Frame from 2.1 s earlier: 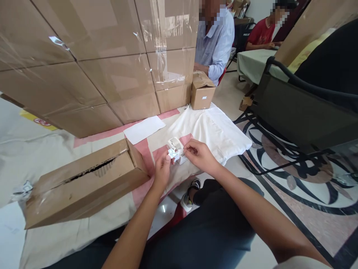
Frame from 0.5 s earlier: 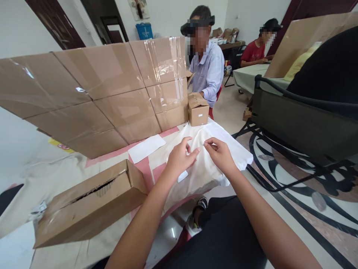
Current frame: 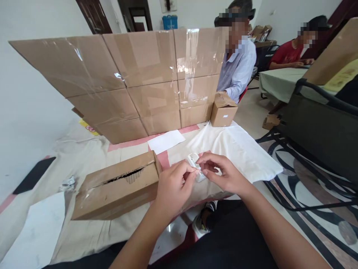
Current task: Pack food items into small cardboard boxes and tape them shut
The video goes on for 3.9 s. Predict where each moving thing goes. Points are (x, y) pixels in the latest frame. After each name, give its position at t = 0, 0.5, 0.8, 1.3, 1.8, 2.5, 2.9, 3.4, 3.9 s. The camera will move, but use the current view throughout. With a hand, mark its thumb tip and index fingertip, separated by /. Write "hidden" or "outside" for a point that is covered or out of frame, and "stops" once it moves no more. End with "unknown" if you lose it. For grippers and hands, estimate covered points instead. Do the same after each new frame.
long brown cardboard box: (116, 187) (116, 187) (116, 187) (116, 187) (129, 181) (132, 182) stops
small white label sticker: (198, 168) (137, 173) (149, 182) (148, 191) (165, 160) (164, 171) (162, 173) (161, 169) (159, 171)
left hand: (194, 171)/(192, 179) (135, 180)/(135, 183) (145, 189)/(148, 189) (148, 198)/(149, 195) (136, 200)/(132, 166) (138, 196)/(136, 165) (138, 196)/(135, 164) (138, 193)/(136, 162) (136, 192)/(135, 163)
right hand: (201, 170)/(197, 168) (175, 169)/(174, 174) (151, 189)/(146, 189) (153, 193)/(156, 199) (168, 165)/(164, 167) (165, 175)/(160, 173) (169, 191)/(167, 194) (161, 197)/(155, 172) (162, 195)/(156, 174)

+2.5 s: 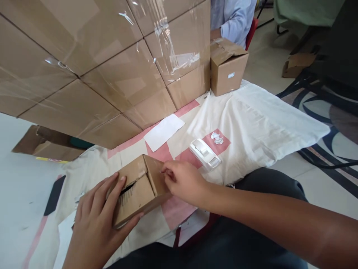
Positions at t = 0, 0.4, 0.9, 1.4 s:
right hand: (168, 177)/(161, 175) (174, 199)/(173, 203) (167, 206)/(155, 175) (168, 203)/(157, 176)

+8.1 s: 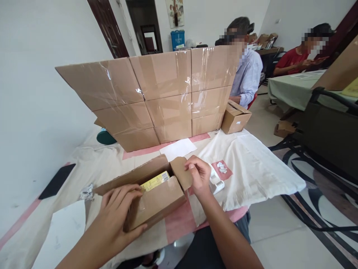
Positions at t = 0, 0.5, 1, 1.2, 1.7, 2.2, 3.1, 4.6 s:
long brown cardboard box: (148, 194) (150, 204) (139, 206) (140, 204) (150, 202) (149, 206) (145, 192) (134, 192)
yellow food box: (154, 182) (154, 182) (154, 182) (154, 182) (159, 188) (152, 194) hidden hidden
right hand: (190, 163)/(184, 168) (172, 183)/(167, 186) (160, 194)/(165, 190) (156, 189)/(164, 184) (188, 172)/(194, 175) (193, 185)/(170, 181) (173, 186)/(168, 160) (214, 180)/(221, 186)

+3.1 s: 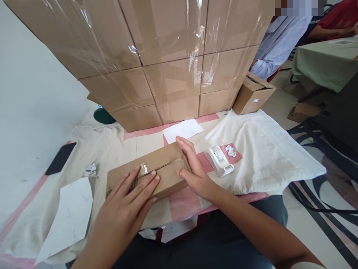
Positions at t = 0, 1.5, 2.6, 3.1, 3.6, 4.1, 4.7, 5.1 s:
strip of clear tape: hidden hidden (233, 172) (231, 172) (232, 175) (230, 174) (230, 175) (199, 196)
left hand: (153, 196)/(160, 175) (226, 172)/(219, 145) (230, 176)/(221, 148) (231, 178)/(222, 147) (232, 178)/(221, 148) (231, 177)/(221, 150) (229, 179)/(230, 160) (194, 198)/(201, 194)
right hand: (179, 170)/(173, 140) (223, 164)/(231, 170) (230, 174)/(245, 187) (231, 173)/(245, 191) (229, 175)/(241, 190) (228, 176)/(237, 187) (234, 173)/(242, 189) (200, 194)/(206, 201)

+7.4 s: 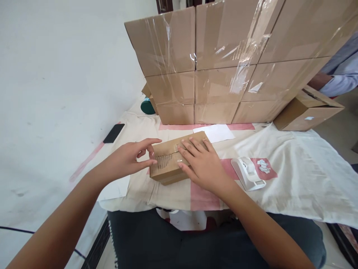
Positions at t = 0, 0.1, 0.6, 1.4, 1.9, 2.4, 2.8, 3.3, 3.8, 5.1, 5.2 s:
small sheet of white label stickers: (263, 166) (263, 166) (263, 166) (263, 166) (265, 166) (266, 166) (258, 169) (254, 166) (256, 164) stops
left hand: (158, 160)/(160, 144) (159, 160)/(161, 141) (157, 151)/(157, 143) (162, 143)/(161, 142) (227, 189)/(223, 181) (273, 206)/(287, 210) (253, 165)/(252, 170) (249, 161)/(249, 163) (254, 165)/(253, 160) (252, 166)/(252, 163) (252, 166)/(252, 164)
right hand: (180, 162)/(178, 148) (179, 162)/(177, 148) (178, 161)/(178, 148) (177, 159)/(180, 146) (265, 152)/(257, 148) (269, 165)/(269, 168) (262, 170)/(256, 159) (258, 168)/(257, 172) (262, 165)/(260, 162) (261, 165)/(262, 156) (262, 165)/(262, 156)

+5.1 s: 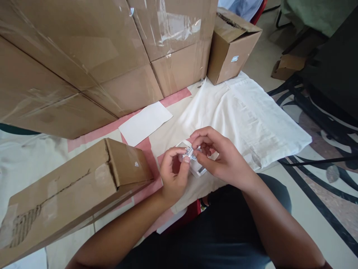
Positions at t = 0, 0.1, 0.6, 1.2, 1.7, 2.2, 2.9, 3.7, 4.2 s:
right hand: (194, 154)/(191, 142) (195, 153)/(191, 142) (195, 153)/(192, 143) (196, 154)/(190, 147) (197, 155)/(191, 156) (197, 154)/(193, 157) (196, 153)/(195, 159) (193, 157)/(194, 162) (193, 157)/(194, 162)

